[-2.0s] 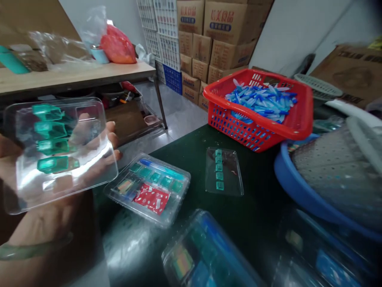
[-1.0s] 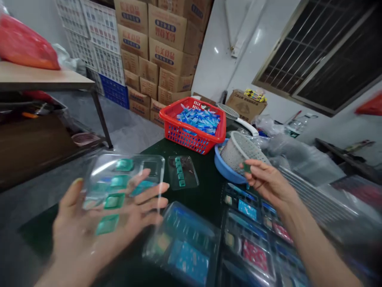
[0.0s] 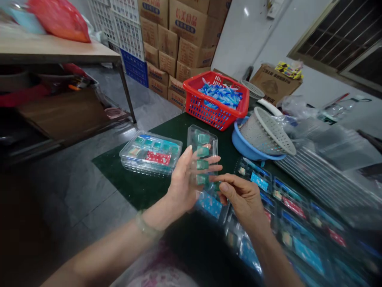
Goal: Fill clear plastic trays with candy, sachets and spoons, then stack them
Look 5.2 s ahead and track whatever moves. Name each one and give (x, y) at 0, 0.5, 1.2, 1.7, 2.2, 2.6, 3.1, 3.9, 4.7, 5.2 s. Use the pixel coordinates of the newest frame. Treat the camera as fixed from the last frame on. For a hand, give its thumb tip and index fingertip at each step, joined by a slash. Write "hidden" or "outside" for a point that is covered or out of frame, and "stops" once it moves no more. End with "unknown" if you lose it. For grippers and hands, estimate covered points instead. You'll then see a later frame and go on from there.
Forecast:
clear plastic lid with green candies: (202, 166) (201, 170) (210, 172) (242, 183) (334, 258) (266, 241) (298, 255) (284, 265) (261, 244) (255, 269)
small green candy: (215, 187) (207, 191) (207, 194) (236, 208) hidden hidden hidden hidden hidden hidden
clear tray with blue sachet: (245, 243) (245, 243) (245, 243) (245, 243) (245, 243) (245, 243) (245, 243) (245, 243) (253, 245) (250, 274)
left hand: (189, 148)/(209, 148) (195, 150)/(208, 150) (201, 157)/(213, 156) (234, 161)/(243, 164) (318, 274)/(315, 229) (261, 282)/(280, 242) (288, 280)/(303, 231) (270, 264)/(279, 229) (236, 267)/(248, 231) outside/(271, 260)
right hand: (219, 184)/(213, 182) (211, 192)/(211, 189) (209, 201)/(206, 197) (249, 215)/(244, 204) outside outside outside/(302, 285) (297, 252)/(287, 237) (271, 254)/(262, 245) outside

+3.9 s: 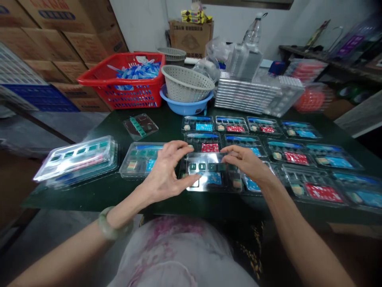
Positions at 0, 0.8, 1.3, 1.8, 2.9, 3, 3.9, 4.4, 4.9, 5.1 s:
clear plastic lid with green candies: (207, 170) (208, 170) (205, 187) (161, 164) (17, 158) (5, 159) (150, 163) (139, 160) stops
clear tray with blue sachet: (204, 176) (207, 175) (206, 193) (160, 169) (22, 164) (12, 164) (151, 168) (140, 164) stops
clear tray with blue sachet: (145, 159) (145, 159) (145, 159) (145, 159) (131, 150) (128, 145) (139, 168) stops
clear plastic lid with green candies: (141, 126) (141, 126) (141, 126) (141, 126) (141, 126) (141, 126) (141, 126) (137, 127) (154, 121) (179, 117)
left hand: (198, 176)/(196, 151) (200, 196)/(201, 169) (196, 214)/(219, 175) (149, 196)/(175, 143) (46, 185)/(4, 128) (38, 185)/outside (146, 184)/(160, 146) (136, 168)/(140, 136) (151, 130)/(139, 88) (183, 135)/(177, 87)
right hand: (226, 157)/(222, 153) (218, 171)/(215, 171) (238, 193)/(234, 185) (214, 151)/(212, 141) (148, 162)/(141, 135) (149, 162)/(138, 133) (158, 133)/(153, 128) (150, 134)/(150, 137) (164, 115)/(167, 119) (195, 113)/(200, 118)

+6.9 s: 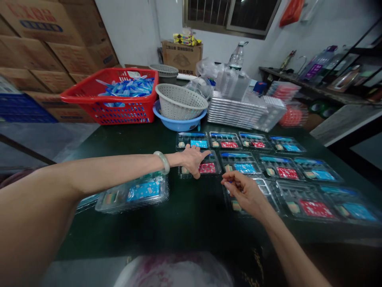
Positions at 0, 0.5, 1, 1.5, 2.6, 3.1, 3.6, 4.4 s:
clear tray with blue sachet: (133, 193) (133, 193) (133, 193) (133, 193) (122, 245) outside outside outside
clear tray with blue sachet: (133, 199) (133, 199) (133, 199) (133, 199) (120, 255) outside outside outside
clear tray with blue sachet: (133, 203) (133, 203) (133, 203) (133, 203) (121, 263) outside (100, 278) outside
clear plastic lid with green candies: (201, 160) (199, 152) (181, 154) (123, 190) (111, 240) (94, 285) outside hidden
clear tray with red sachet: (201, 165) (201, 157) (188, 157) (131, 192) (120, 239) (100, 285) outside outside
left hand: (200, 179)/(212, 151) (197, 172)/(214, 140) (183, 172)/(197, 134) (128, 203)/(154, 159) (87, 271)/(116, 263) (89, 271)/(109, 251) outside unknown
right hand: (226, 183)/(222, 179) (212, 175)/(209, 162) (191, 179)/(190, 180) (191, 184)/(187, 184) (127, 208)/(144, 206) unknown

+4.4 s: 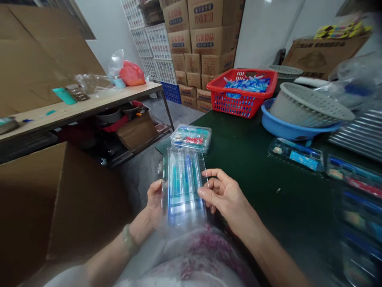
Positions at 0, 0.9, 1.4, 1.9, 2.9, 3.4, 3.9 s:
clear tray with blue sachet: (182, 186) (179, 186) (209, 186) (235, 186) stops
clear tray with blue sachet: (190, 184) (187, 184) (212, 187) (234, 190) (234, 186) stops
clear tray with blue sachet: (198, 183) (195, 181) (215, 188) (233, 194) (232, 188) stops
clear plastic lid with green candies: (168, 186) (164, 186) (205, 182) (237, 178) stops
clear tray with red sachet: (173, 187) (170, 187) (206, 184) (236, 181) stops
stack of filled clear trays: (191, 139) (191, 139) (191, 139) (191, 139) (186, 151) (170, 149) (174, 165)
right hand: (200, 187)/(203, 175) (188, 190)/(202, 167) (208, 169)/(212, 161) (260, 172)/(267, 164) unknown

